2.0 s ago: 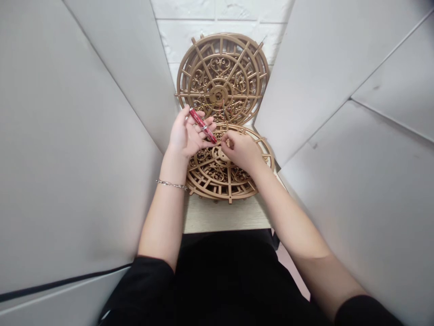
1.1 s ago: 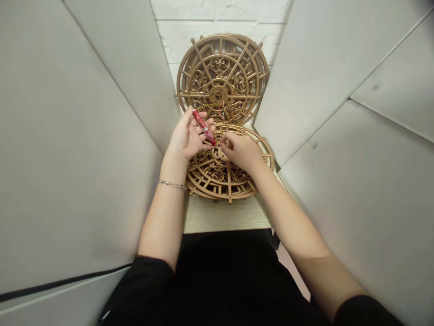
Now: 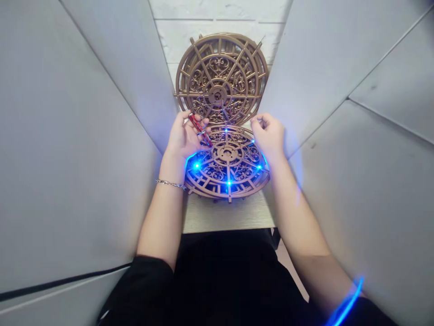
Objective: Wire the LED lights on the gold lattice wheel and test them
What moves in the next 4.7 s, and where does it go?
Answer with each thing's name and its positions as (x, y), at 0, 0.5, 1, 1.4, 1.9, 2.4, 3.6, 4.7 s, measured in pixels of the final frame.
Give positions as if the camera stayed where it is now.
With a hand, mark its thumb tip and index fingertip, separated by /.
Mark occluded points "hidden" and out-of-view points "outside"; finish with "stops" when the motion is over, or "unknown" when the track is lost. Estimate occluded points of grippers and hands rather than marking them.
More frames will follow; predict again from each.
red battery: (201, 130) (191, 122) (186, 125) (186, 127) (185, 127) (186, 127) (192, 122) (190, 123)
left hand: (191, 110)/(201, 119) (177, 103)/(189, 110) (180, 104)/(188, 114) (181, 107)/(187, 115) (180, 106)/(187, 117) (180, 105)/(186, 116) (177, 100)/(190, 110) (177, 103)/(186, 111)
right hand: (255, 120)/(250, 123) (258, 142)/(247, 143) (249, 153)/(242, 148) (242, 143)/(240, 144) (246, 138)/(244, 144) (244, 135)/(241, 139) (241, 133)/(242, 141) (240, 134)/(244, 144)

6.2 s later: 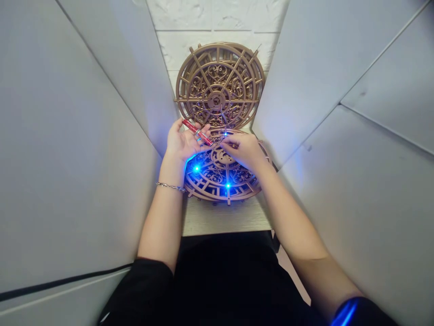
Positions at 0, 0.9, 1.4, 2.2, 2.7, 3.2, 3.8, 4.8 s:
red battery: (197, 132) (199, 133) (200, 133) (202, 134) (199, 133) (199, 133) (203, 135) (209, 139)
left hand: (184, 118)/(196, 126) (185, 115)/(201, 125) (186, 115)/(202, 124) (190, 115)/(205, 127) (186, 115)/(200, 126) (185, 114)/(201, 125) (192, 114)/(203, 127) (200, 116)/(216, 130)
right hand: (222, 144)/(220, 148) (223, 144)/(221, 148) (224, 144)/(222, 149) (223, 146)/(221, 150) (224, 145)/(222, 149) (225, 144)/(223, 149) (223, 134)/(221, 133) (207, 118)/(204, 122)

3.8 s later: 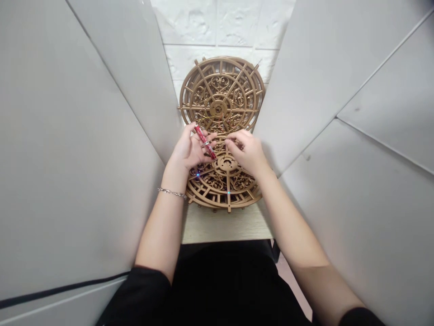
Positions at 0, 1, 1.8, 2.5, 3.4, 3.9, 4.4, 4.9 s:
red battery: (205, 142) (212, 146) (207, 144) (210, 147) (208, 148) (211, 149) (211, 149) (208, 148)
left hand: (196, 121)/(206, 134) (204, 124)/(219, 137) (198, 123)/(208, 135) (198, 124)/(210, 138) stops
right hand: (226, 141)/(224, 141) (210, 126)/(208, 130) (214, 121)/(211, 123) (204, 129)/(212, 139) (210, 145)/(201, 141) (215, 146)/(200, 139) (214, 145)/(199, 138) (212, 144)/(201, 140)

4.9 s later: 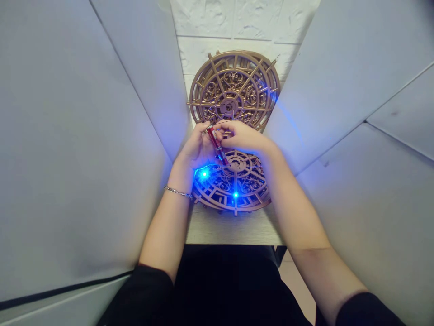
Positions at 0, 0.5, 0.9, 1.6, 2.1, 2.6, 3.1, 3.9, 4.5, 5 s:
red battery: (217, 147) (214, 141) (200, 131) (207, 138) (219, 150) (221, 151) (225, 158) (221, 159) stops
left hand: (209, 121)/(218, 138) (204, 118)/(216, 131) (185, 118)/(200, 118) (197, 114)/(209, 131) (228, 133)/(232, 137) (234, 139)/(236, 144) (243, 148)/(239, 152) (234, 136)/(230, 154) (235, 140)/(228, 157) (236, 143)/(228, 157)
right hand: (222, 144)/(210, 138) (229, 137)/(229, 138) (258, 148)/(261, 150) (243, 108)/(236, 119) (244, 121)/(234, 103) (263, 159)/(258, 158) (249, 158)/(244, 160) (237, 151)/(234, 156) stops

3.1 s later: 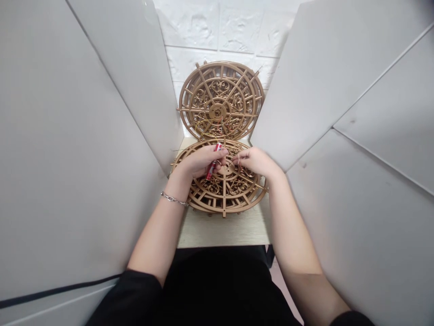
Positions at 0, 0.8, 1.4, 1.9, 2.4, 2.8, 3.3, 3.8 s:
left hand: (230, 153)/(227, 156) (222, 141)/(218, 158) (223, 145)/(216, 161) (224, 147)/(216, 161) (224, 152)/(217, 161) (222, 147)/(224, 151) (226, 141)/(227, 146) (222, 139)/(220, 145)
right hand: (237, 162)/(233, 164) (225, 156)/(222, 160) (226, 156)/(223, 159) (226, 156)/(223, 161) (225, 157)/(223, 161) (235, 150)/(235, 158) unknown

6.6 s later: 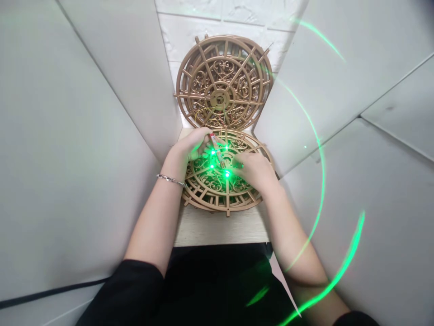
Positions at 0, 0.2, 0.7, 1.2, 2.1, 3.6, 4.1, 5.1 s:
red battery: (218, 150) (217, 150) (218, 149) (219, 147) (221, 148) (222, 146) (222, 146) (227, 148)
left hand: (213, 137)/(222, 142) (213, 139)/(221, 143) (212, 140)/(213, 139) (215, 140)/(219, 140) (213, 134)/(216, 137) (212, 131)/(216, 133) (211, 129)/(218, 132) (221, 135)/(222, 136)

